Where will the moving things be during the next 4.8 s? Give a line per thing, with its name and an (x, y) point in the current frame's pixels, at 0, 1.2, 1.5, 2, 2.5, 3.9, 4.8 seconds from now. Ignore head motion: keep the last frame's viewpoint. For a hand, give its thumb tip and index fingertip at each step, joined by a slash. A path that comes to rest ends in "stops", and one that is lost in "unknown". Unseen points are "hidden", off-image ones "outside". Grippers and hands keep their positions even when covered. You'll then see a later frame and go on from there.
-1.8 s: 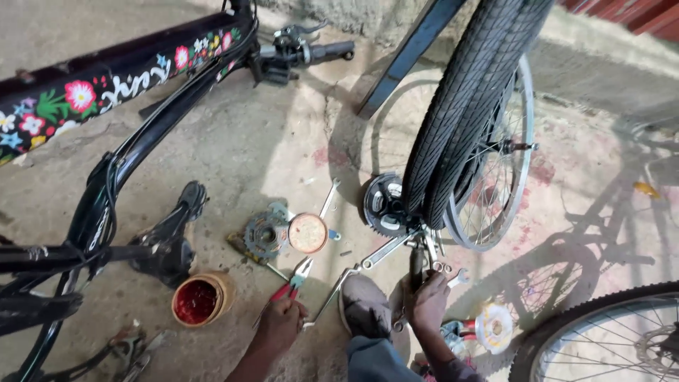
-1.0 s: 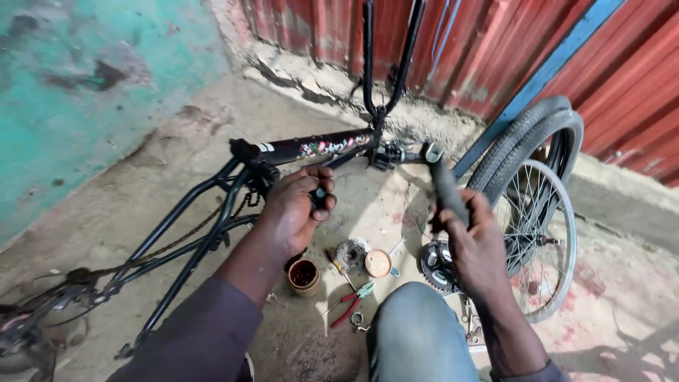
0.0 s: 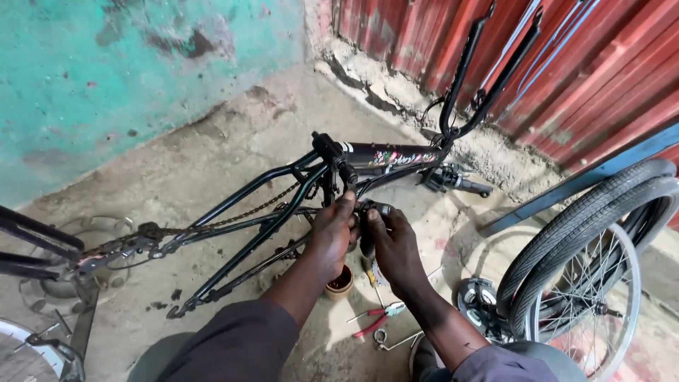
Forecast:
crank puller tool with black handle: (368, 228) (404, 229) (407, 225) (462, 220) (499, 214) (371, 217) (366, 211)
tan jar of red grease: (338, 281) (338, 281) (338, 285) (373, 258) (435, 244) stops
small dark round nut: hidden (351, 327) (347, 300) stops
black bicycle crank arm: (349, 186) (352, 206) (352, 206) (352, 206) (352, 206) (353, 186) (352, 181)
left hand: (349, 194)/(357, 209) (339, 319)/(340, 320) (338, 294)/(314, 295) (379, 275)/(361, 250) (419, 235)/(423, 233) (364, 191)/(380, 193) (362, 188)/(374, 190)
right hand: (372, 209)/(363, 218) (416, 219)/(405, 218) (421, 211)/(407, 212) (458, 201)/(459, 210) (509, 202)/(500, 206) (369, 207)/(375, 210) (372, 197)/(371, 201)

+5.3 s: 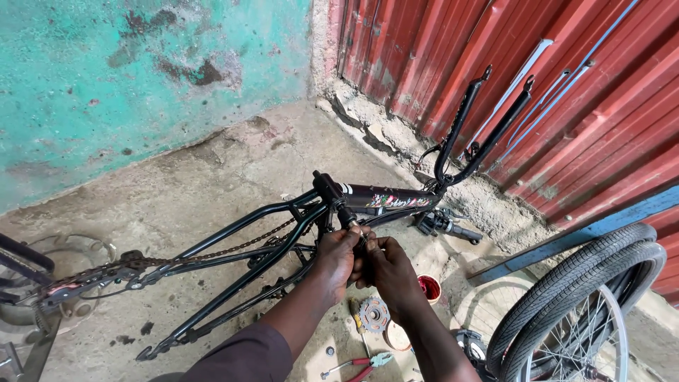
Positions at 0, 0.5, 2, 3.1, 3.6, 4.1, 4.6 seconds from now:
left hand: (357, 230)/(372, 233) (356, 231)/(369, 234) (363, 228)/(362, 241) (363, 229)/(356, 242) (356, 226)/(362, 244) (355, 233)/(364, 237) (354, 237)/(371, 237)
right hand: (373, 238)/(365, 250) (366, 250)/(370, 244) (362, 257)/(376, 241) (363, 259)/(375, 244) (361, 259)/(376, 254) (360, 261)/(374, 255) (362, 252)/(375, 253)

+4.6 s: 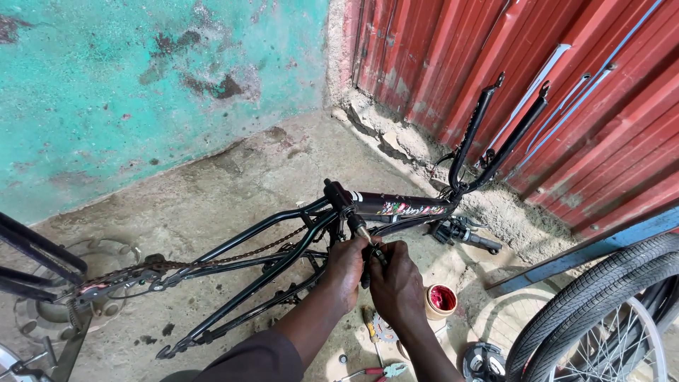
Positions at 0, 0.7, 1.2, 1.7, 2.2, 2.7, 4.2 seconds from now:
left hand: (365, 243)/(382, 242) (370, 236)/(370, 244) (372, 233)/(373, 246) (368, 231)/(365, 251) (369, 227)/(365, 248) (367, 229)/(369, 249) (369, 226)/(373, 247)
right hand: (373, 257)/(386, 258) (375, 262)/(389, 247) (370, 261)/(389, 243) (371, 259)/(390, 254) (375, 263)/(381, 268) (374, 265)/(382, 261) (376, 265)/(387, 259)

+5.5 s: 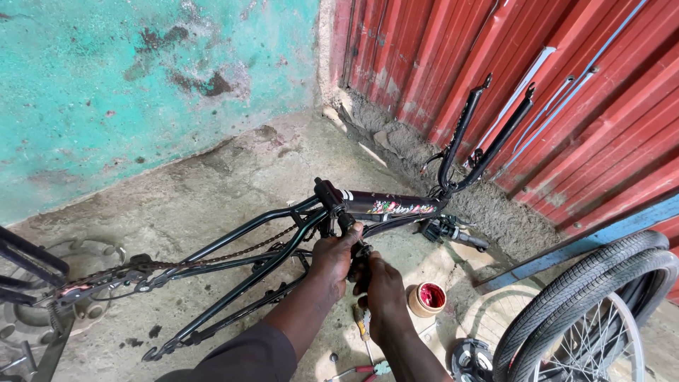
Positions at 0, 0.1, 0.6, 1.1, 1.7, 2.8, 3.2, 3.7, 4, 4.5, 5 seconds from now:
crank puller tool with black handle: (361, 265) (362, 259) (360, 264) (363, 268) (363, 259) (363, 257) (365, 255) (366, 249) (364, 255) (365, 250) (364, 248)
left hand: (356, 226)/(354, 247) (355, 225)/(357, 244) (356, 227)/(354, 248) (355, 225)/(355, 247) (352, 225)/(344, 250) (352, 238)/(357, 244) (353, 236)/(366, 235) (350, 226)/(360, 230) (361, 230)/(359, 244) (360, 225)/(354, 246) (353, 229)/(361, 243)
right hand: (380, 250)/(357, 270) (364, 262)/(369, 260) (364, 249)/(357, 268) (383, 252)/(358, 268) (354, 268)/(377, 252) (357, 264)/(372, 243) (362, 261)/(375, 241) (359, 257)/(374, 236) (358, 257)/(375, 240) (359, 255)/(377, 235) (360, 253)/(376, 233)

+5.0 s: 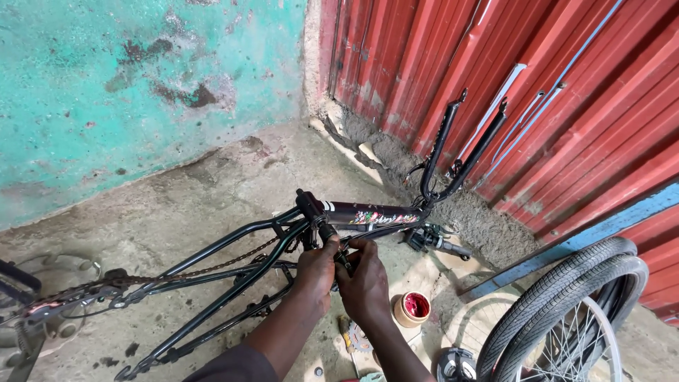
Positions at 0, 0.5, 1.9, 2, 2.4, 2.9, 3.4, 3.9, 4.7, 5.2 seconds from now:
crank puller tool with black handle: (344, 260) (350, 282) (348, 267) (350, 270) (348, 269) (348, 260) (347, 257) (347, 264) (316, 265) (316, 257)
black bicycle crank arm: (328, 235) (328, 237) (329, 237) (329, 238) (329, 236) (326, 253) (327, 255) (326, 243) (309, 253) (321, 237)
left hand: (333, 240)/(342, 254) (334, 241)/(341, 258) (338, 245)/(340, 255) (338, 244)/(336, 260) (330, 247)/(326, 268) (360, 282)/(302, 225) (360, 275)/(303, 227) (345, 260)/(305, 227) (288, 238)/(281, 256) (291, 242)/(285, 260)
right hand: (339, 265)/(356, 244) (373, 260)/(343, 282) (339, 271)/(358, 252) (335, 278)/(359, 255) (341, 277)/(352, 259) (359, 275)/(357, 239) (354, 247)/(353, 232) (325, 262)/(333, 246) (320, 265)/(302, 277) (336, 243)/(306, 254)

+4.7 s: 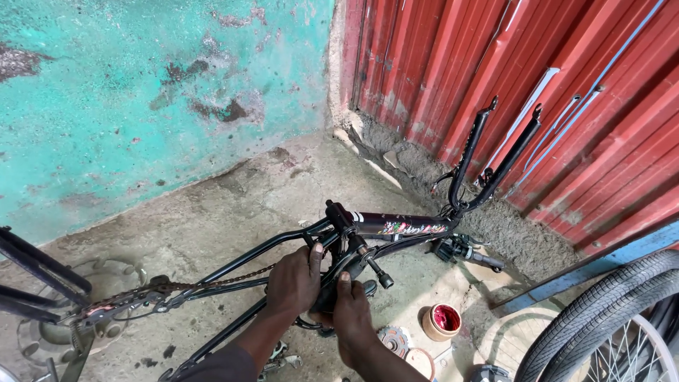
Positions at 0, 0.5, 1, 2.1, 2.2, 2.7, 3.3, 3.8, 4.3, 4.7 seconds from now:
crank puller tool with black handle: (345, 276) (345, 268) (342, 255) (374, 261) (372, 260) (382, 253) (379, 259) (367, 271) (360, 271) (361, 270)
black bicycle crank arm: (337, 263) (349, 247) hidden hidden hidden (348, 255) (330, 269) (334, 269) stops
left hand: (318, 248)/(310, 266) (320, 253)/(314, 269) (356, 273)/(354, 274) (335, 247)/(334, 256) (336, 249)/(335, 256) (339, 260)/(327, 253) (329, 278)/(307, 250) (306, 274)/(300, 261) (316, 287)/(300, 260) (319, 296)/(301, 256)
right hand: (349, 275)/(331, 287) (365, 254)/(336, 264) (349, 247)/(340, 269) (385, 233)/(384, 228) (392, 234)/(396, 232) (392, 254)/(403, 229) (371, 259)/(394, 253) (357, 272)/(358, 275) (360, 275)/(342, 294) (359, 272)/(344, 278)

